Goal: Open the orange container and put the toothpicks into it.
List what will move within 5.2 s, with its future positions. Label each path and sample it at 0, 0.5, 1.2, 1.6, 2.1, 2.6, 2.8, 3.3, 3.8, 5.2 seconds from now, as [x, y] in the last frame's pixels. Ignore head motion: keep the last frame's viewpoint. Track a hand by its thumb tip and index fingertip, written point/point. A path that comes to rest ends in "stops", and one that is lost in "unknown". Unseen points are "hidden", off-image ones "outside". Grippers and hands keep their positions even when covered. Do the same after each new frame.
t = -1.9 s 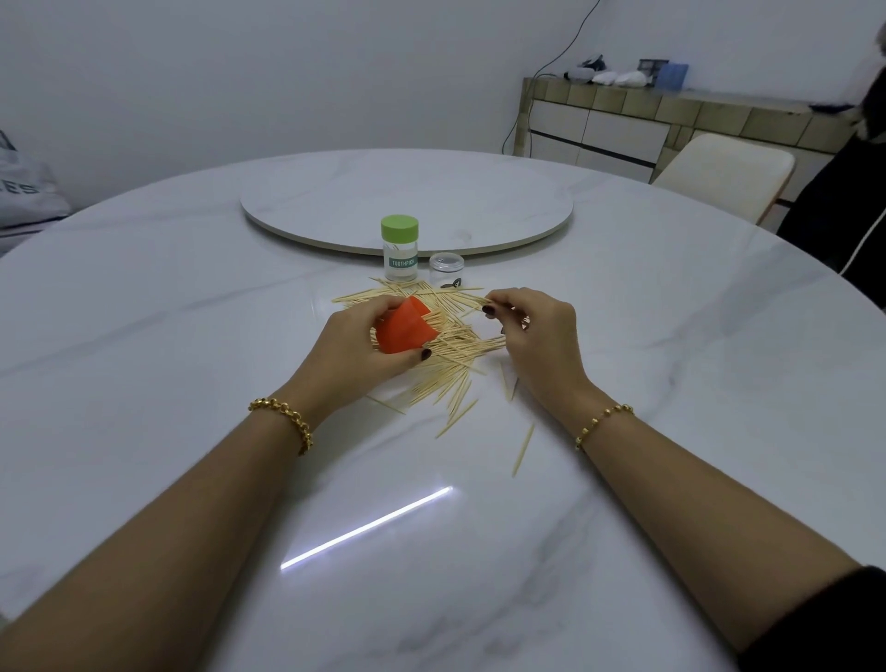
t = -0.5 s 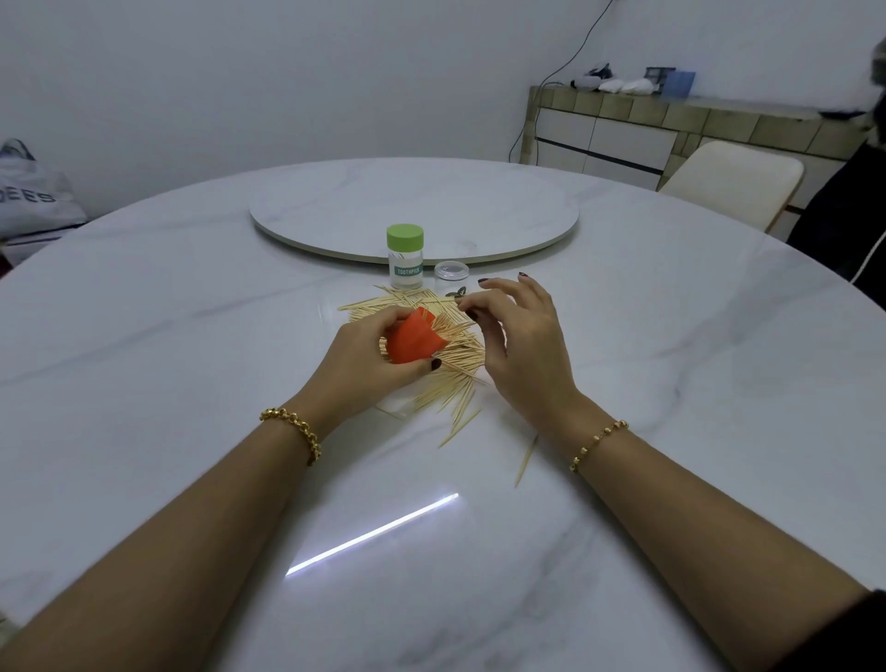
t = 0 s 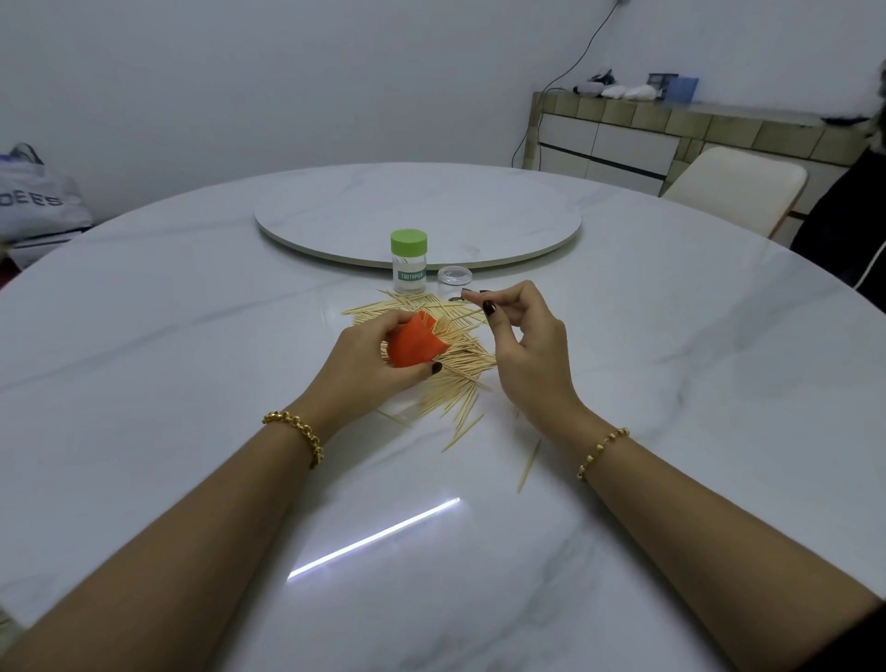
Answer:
orange toothpick container: [414, 341] [413, 336] [414, 337] [416, 338] [426, 342] [422, 339] [420, 339] [417, 337] [416, 337] [386, 324]
left hand: [440, 364]/[423, 312] [436, 357]/[423, 311] [437, 360]/[427, 311] [443, 361]/[428, 310] [450, 367]/[435, 317] [445, 363]/[429, 314] [444, 362]/[429, 312] [442, 361]/[426, 310] [440, 360]/[424, 311] [414, 339]/[389, 295]
right hand: [491, 306]/[485, 304] [454, 333]/[447, 293] [457, 336]/[435, 299] [516, 348]/[499, 347] [544, 448]/[529, 432] [493, 410]/[501, 406] [499, 387]/[507, 376] [517, 367]/[525, 360] [474, 392]/[470, 348] [474, 320]/[462, 318]

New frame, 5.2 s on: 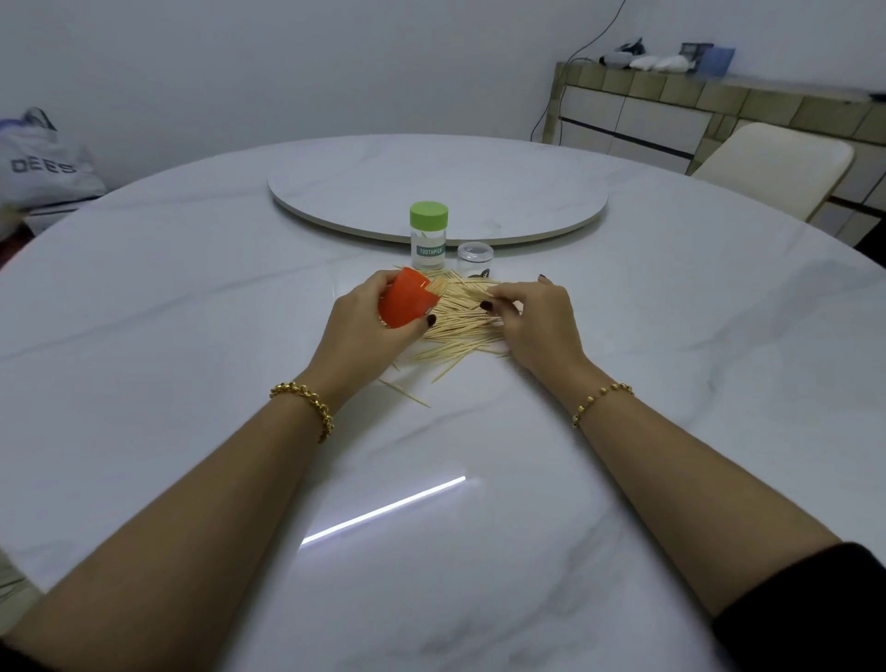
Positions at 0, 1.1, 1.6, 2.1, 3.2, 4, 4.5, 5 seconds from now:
orange toothpick container: [406, 299] [422, 307] [415, 300] [413, 307] [331, 281] [360, 287] [382, 291] [385, 295]
pile of wooden toothpicks: [458, 317] [458, 317] [458, 317] [458, 317] [380, 305] [385, 313] [423, 316] [423, 316]
left hand: [434, 316]/[410, 270] [444, 330]/[430, 282] [440, 320]/[425, 274] [440, 328]/[426, 280] [355, 299]/[330, 259] [384, 307]/[361, 261] [406, 312]/[388, 262] [408, 315]/[392, 266]
right hand: [497, 299]/[483, 296] [484, 305]/[450, 263] [478, 283]/[464, 246] [440, 305]/[434, 259] [391, 279]/[398, 296] [449, 285]/[449, 294] [485, 296]/[464, 295] [493, 295]/[488, 307]

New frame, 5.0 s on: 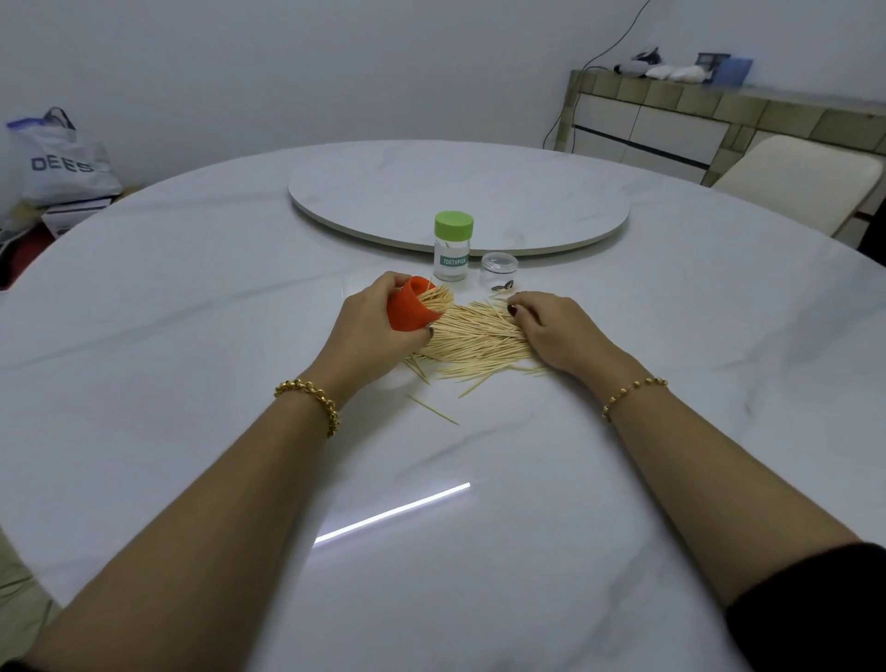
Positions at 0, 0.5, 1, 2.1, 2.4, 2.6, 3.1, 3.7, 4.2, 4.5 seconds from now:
orange toothpick container: [411, 306] [418, 312] [424, 312] [438, 313] [438, 313] [437, 313] [435, 310] [435, 310] [443, 317] [442, 315]
small bunch of toothpicks: hidden hidden [500, 288] [470, 288] [467, 290] [465, 289] [454, 291] hidden hidden hidden
left hand: [434, 328]/[419, 277] [442, 333]/[428, 283] [448, 333]/[432, 281] [464, 335]/[452, 287] [464, 334]/[451, 286] [465, 336]/[450, 284] [463, 332]/[448, 281] [468, 328]/[451, 284] [471, 344]/[463, 293] [470, 339]/[461, 292]
right hand: [518, 307]/[512, 319] [514, 311]/[507, 311] [524, 293]/[511, 298] [479, 274]/[466, 269] [484, 273]/[476, 249] [489, 277]/[479, 243] [475, 291]/[451, 257] [468, 287]/[473, 234] [474, 282]/[461, 238] [478, 281]/[450, 261]

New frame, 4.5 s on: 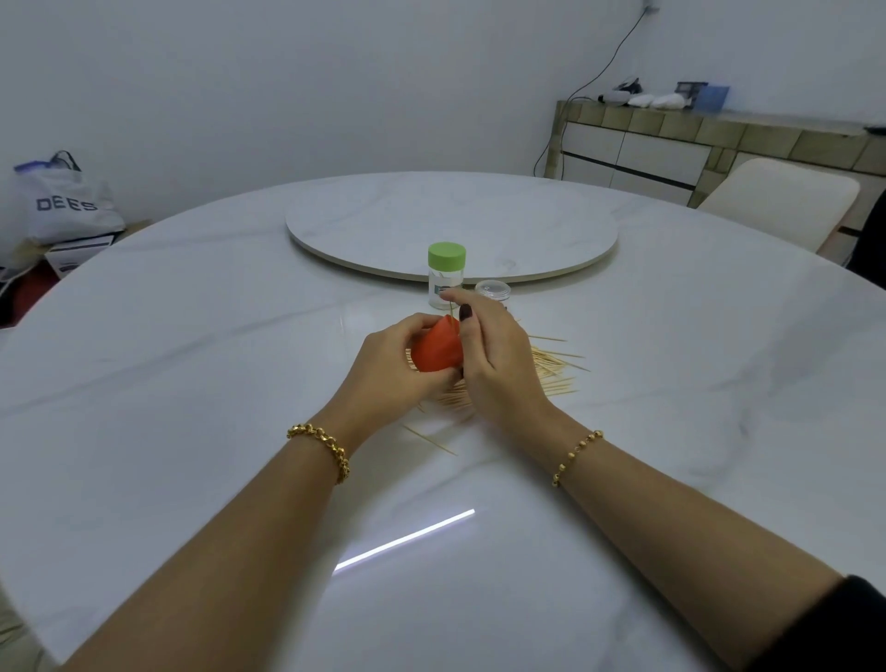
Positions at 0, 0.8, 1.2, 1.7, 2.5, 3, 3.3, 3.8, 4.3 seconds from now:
small bunch of toothpicks: hidden hidden hidden hidden hidden [488, 307] [469, 324] hidden hidden
left hand: [465, 369]/[455, 323] [452, 352]/[448, 323] [448, 348]/[441, 314] [456, 352]/[439, 315] [460, 361]/[445, 321] [452, 363]/[436, 319] stops
right hand: [472, 313]/[443, 293] [444, 322]/[427, 284] [458, 320]/[448, 283] [490, 310]/[470, 301] [512, 336]/[507, 340] [522, 306]/[507, 304] [512, 313]/[485, 309] [508, 322]/[480, 299] [489, 347]/[487, 341]

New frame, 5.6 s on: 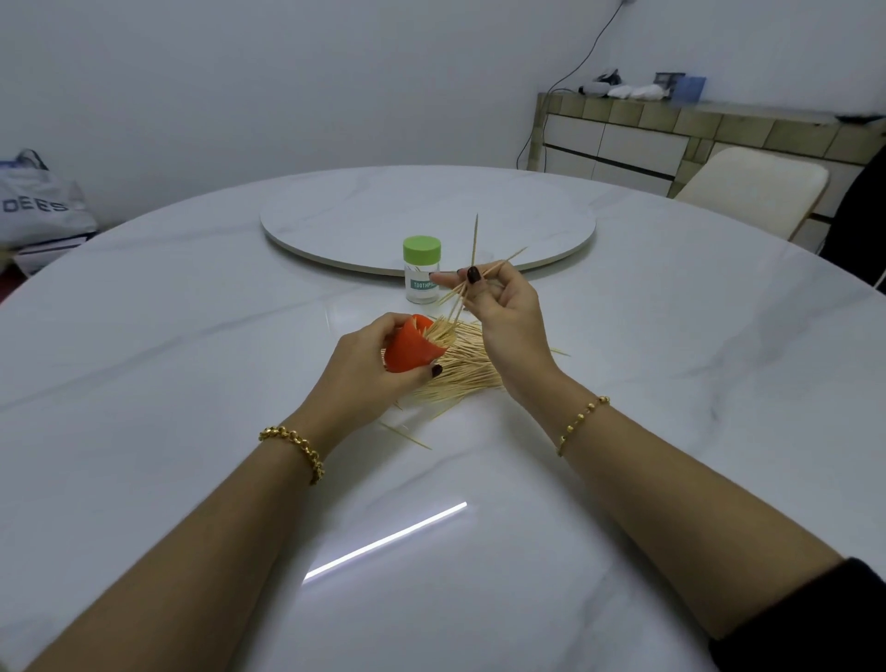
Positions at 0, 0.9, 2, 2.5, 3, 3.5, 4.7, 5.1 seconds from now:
orange toothpick container: [411, 346] [412, 343] [428, 357] [415, 343] [406, 339] [411, 344] [399, 340] [401, 342]
small bunch of toothpicks: [467, 284] [445, 322] hidden hidden hidden hidden hidden hidden
left hand: [438, 364]/[422, 317] [439, 362]/[425, 316] [455, 387]/[455, 331] [441, 368]/[434, 321] [433, 360]/[416, 311] [440, 362]/[424, 315] [426, 359]/[405, 310] [427, 360]/[410, 312]
right hand: [468, 269]/[465, 279] [467, 286]/[435, 279] [450, 298]/[425, 279] [436, 307]/[412, 271] [467, 306]/[442, 278] [496, 329]/[488, 327] [491, 314]/[466, 308] [480, 328]/[446, 310]

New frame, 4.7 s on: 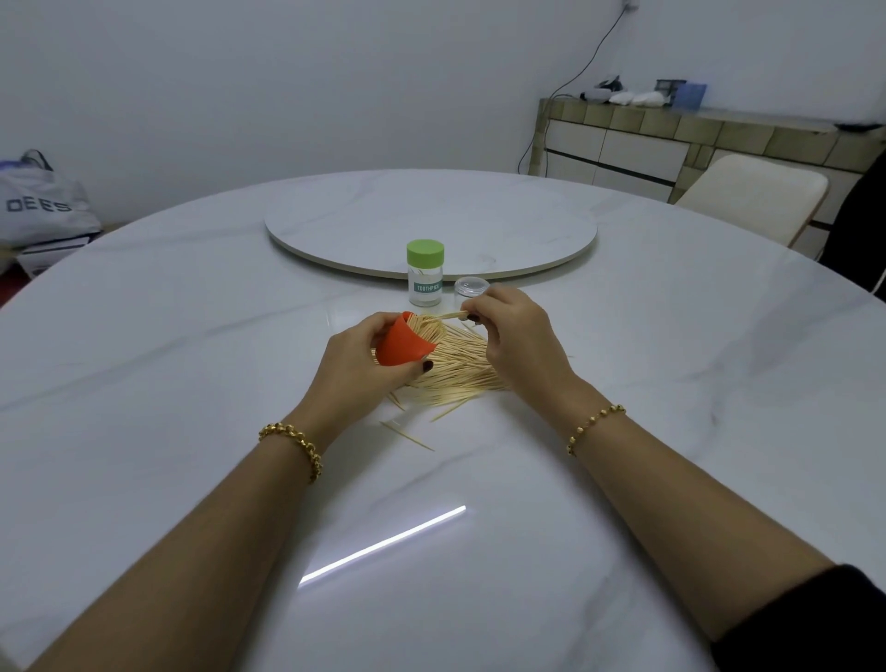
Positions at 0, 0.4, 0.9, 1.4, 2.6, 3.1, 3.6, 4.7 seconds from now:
left hand: [429, 361]/[409, 312] [431, 362]/[414, 314] [434, 363]/[417, 315] [437, 372]/[426, 325] [431, 363]/[426, 319] [427, 351]/[418, 321] [418, 351]/[397, 311] [424, 356]/[405, 316]
right hand: [493, 318]/[469, 312] [483, 331]/[450, 313] [474, 341]/[432, 299] [458, 330]/[428, 281] [450, 325]/[427, 274] [421, 340]/[405, 292] [473, 333]/[467, 329] [489, 314]/[476, 316]

